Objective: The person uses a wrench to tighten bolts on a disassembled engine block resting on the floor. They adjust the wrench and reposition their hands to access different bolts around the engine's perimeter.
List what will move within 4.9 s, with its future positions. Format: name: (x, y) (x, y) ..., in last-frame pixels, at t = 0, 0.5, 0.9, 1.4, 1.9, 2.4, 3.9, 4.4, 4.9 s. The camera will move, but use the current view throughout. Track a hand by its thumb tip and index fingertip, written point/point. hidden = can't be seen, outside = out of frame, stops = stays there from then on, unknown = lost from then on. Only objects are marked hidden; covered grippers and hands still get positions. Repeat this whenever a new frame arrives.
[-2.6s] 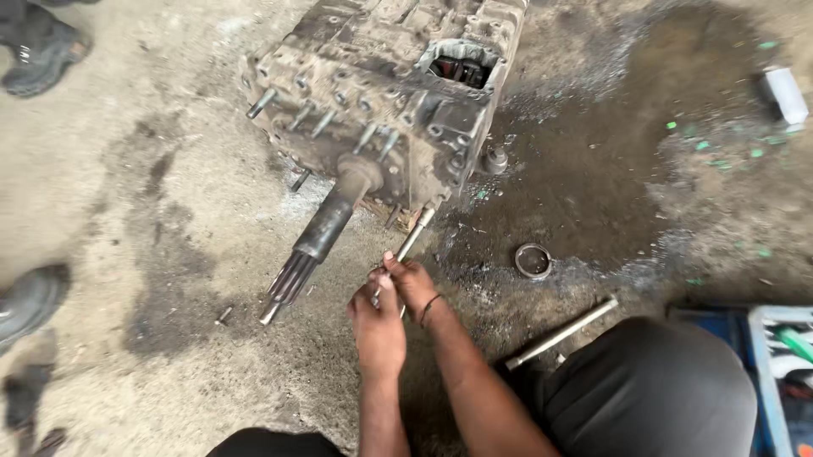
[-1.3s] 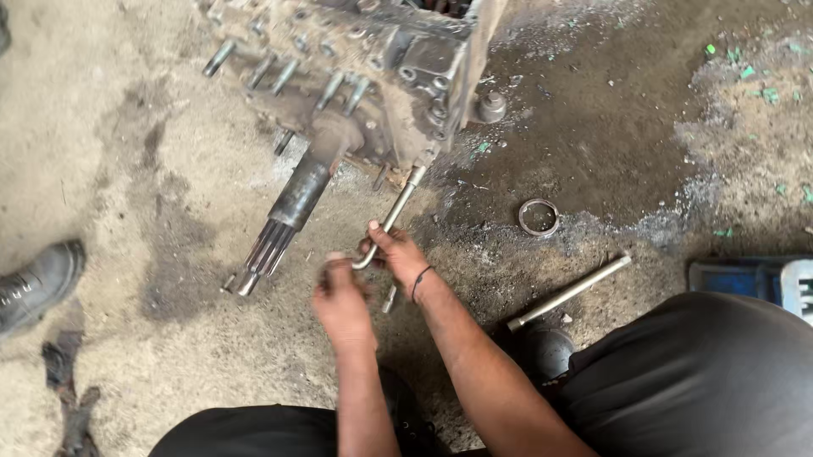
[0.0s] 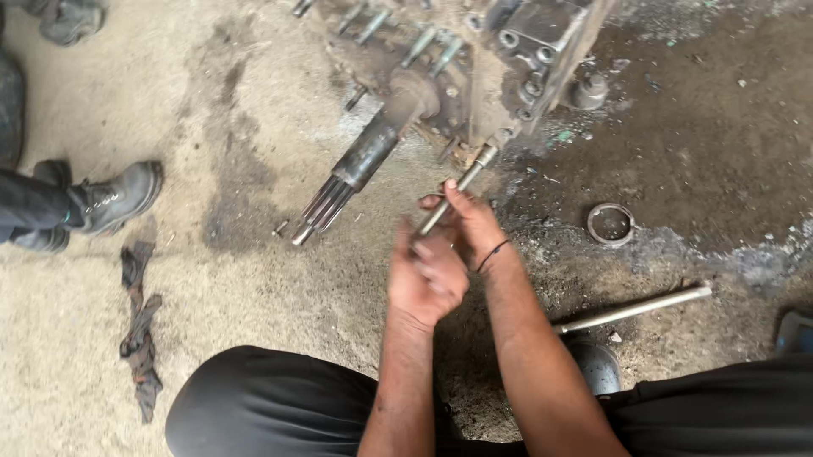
left hand: (410, 219)/(449, 231) (414, 234)/(393, 211) (385, 224)/(398, 231) (398, 237)/(417, 236) (417, 228)/(395, 224) (400, 223)/(389, 217) (395, 221)/(396, 225) (395, 209)/(385, 196) (383, 221)/(379, 205)
right hand: (448, 186)/(439, 198) (431, 190)/(425, 202) (437, 191)/(428, 199) (435, 183)/(426, 197) (436, 185)/(430, 192) (438, 184)/(428, 188) (432, 188)/(429, 193) (439, 184)/(432, 189) (431, 190)/(424, 196)

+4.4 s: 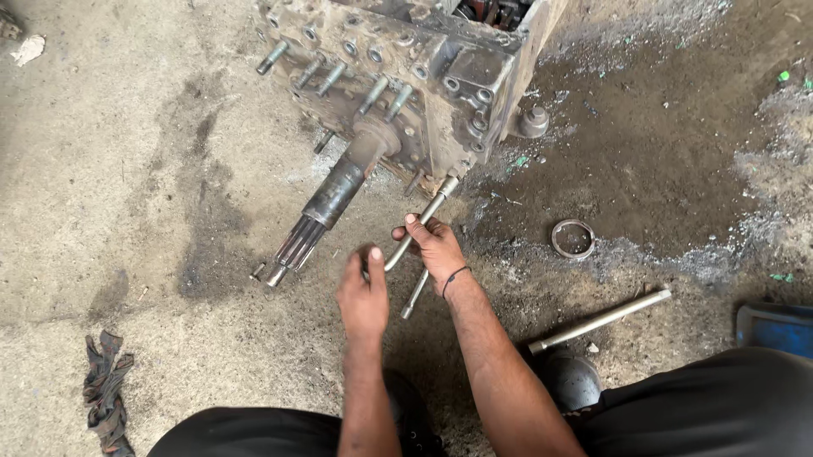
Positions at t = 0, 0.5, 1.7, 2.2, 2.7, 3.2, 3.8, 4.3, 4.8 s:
left hand: (368, 247)/(358, 235) (356, 260)/(353, 244) (375, 259)/(367, 251) (378, 279)/(386, 272) (374, 260)/(394, 279) (392, 260)/(372, 242) (383, 266)/(367, 254) (377, 272)/(402, 281) (405, 275)/(424, 272)
right hand: (411, 219)/(405, 224) (403, 225)/(398, 232) (407, 221)/(400, 228) (403, 218)/(399, 227) (409, 217)/(403, 225) (409, 221)/(407, 224) (416, 220)/(412, 228) (417, 217)/(416, 225) (466, 190)/(441, 198)

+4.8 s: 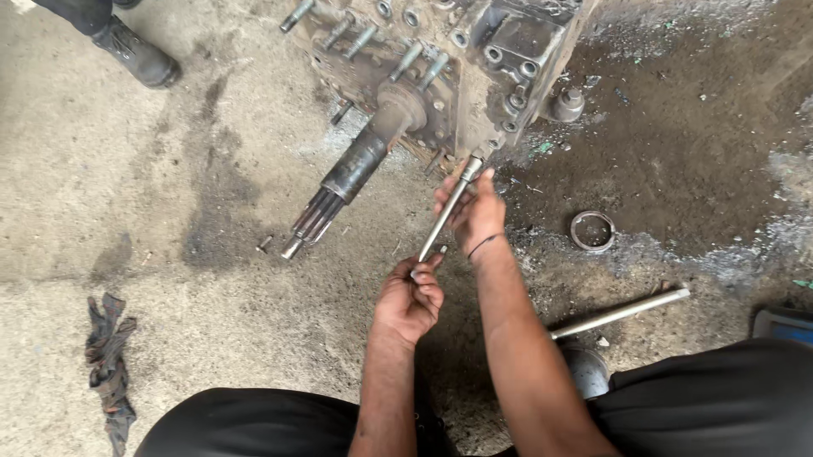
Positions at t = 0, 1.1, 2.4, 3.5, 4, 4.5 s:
L-shaped socket wrench: (445, 213) (454, 322) (430, 203) (435, 215) (418, 212) (426, 210)
left hand: (416, 257)/(436, 255) (385, 227)/(380, 234) (383, 230)/(398, 230) (397, 257)/(423, 260) (386, 243)/(403, 235) (374, 220)/(360, 206)
right hand: (486, 174)/(458, 181) (433, 243)/(431, 243) (418, 212)/(414, 212) (416, 218)/(413, 228) (408, 218)/(399, 222) (407, 216)/(402, 224)

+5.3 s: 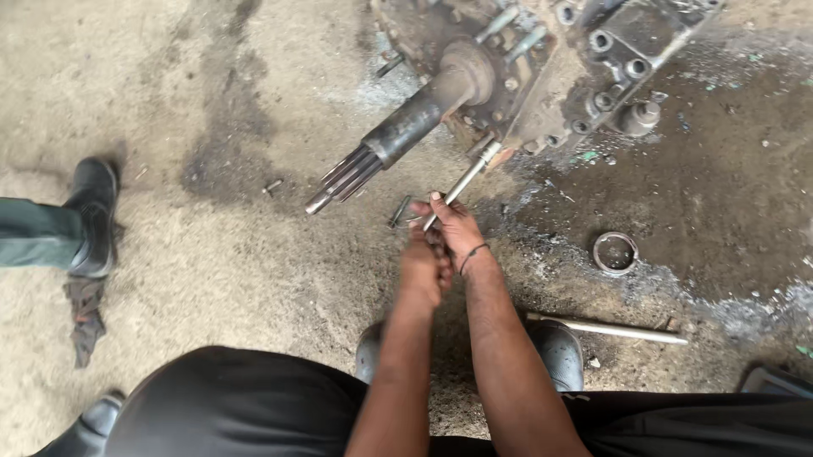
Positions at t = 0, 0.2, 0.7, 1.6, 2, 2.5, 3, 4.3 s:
left hand: (404, 216)/(435, 229) (356, 196)/(385, 191) (386, 207)/(407, 205) (402, 218)/(421, 219) (402, 206)/(371, 188) (406, 220)/(414, 220) (410, 214)/(410, 230) (383, 198)/(392, 194)

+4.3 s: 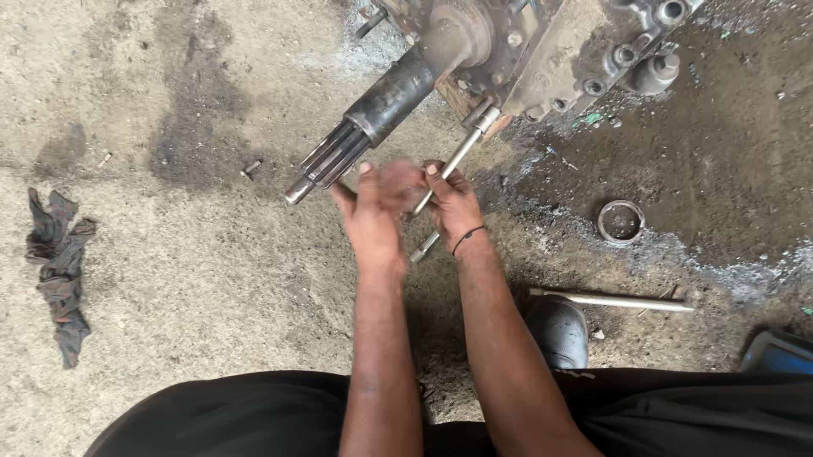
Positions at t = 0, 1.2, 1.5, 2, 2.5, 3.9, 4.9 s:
L-shaped socket wrench: (450, 166) (449, 166) (448, 161) (439, 162) (391, 176) (421, 153) (424, 131)
left hand: (371, 175)/(381, 169) (373, 192)/(388, 188) (396, 193)/(401, 196) (402, 198)/(402, 214) (376, 197)/(390, 231) (401, 186)/(398, 173) (383, 145)/(387, 151)
right hand: (431, 166)/(425, 164) (429, 170)/(425, 171) (433, 160)/(427, 164) (425, 163)/(420, 169) (498, 126)/(480, 124) (439, 118)/(428, 124) (403, 155)/(395, 159)

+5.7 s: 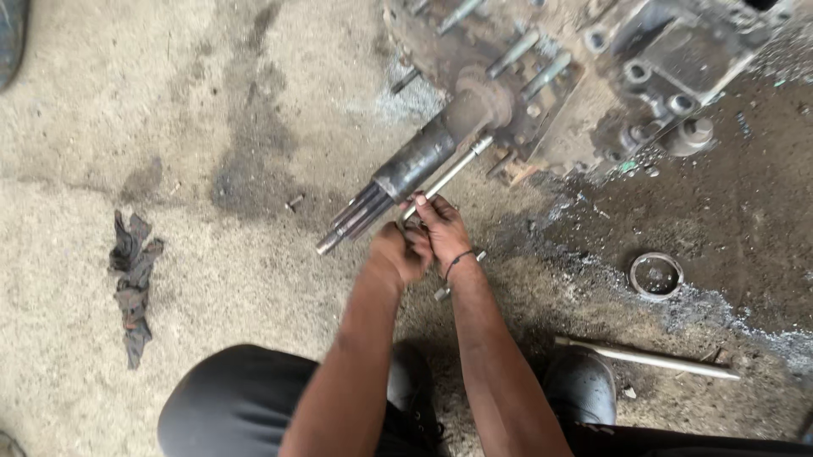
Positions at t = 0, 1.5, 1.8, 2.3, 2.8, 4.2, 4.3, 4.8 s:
left hand: (404, 217)/(419, 221) (408, 219)/(429, 232) (396, 210)/(419, 219) (407, 209)/(414, 216) (366, 199)/(388, 208) (399, 222)/(398, 226) (397, 216)/(409, 219) (382, 203)/(398, 194)
right hand: (420, 197)/(412, 200) (426, 190)/(422, 198) (434, 202)/(426, 204) (423, 193)/(424, 200) (426, 197)/(424, 200) (431, 191)/(428, 199) (431, 190)/(428, 198) (432, 189)/(430, 190)

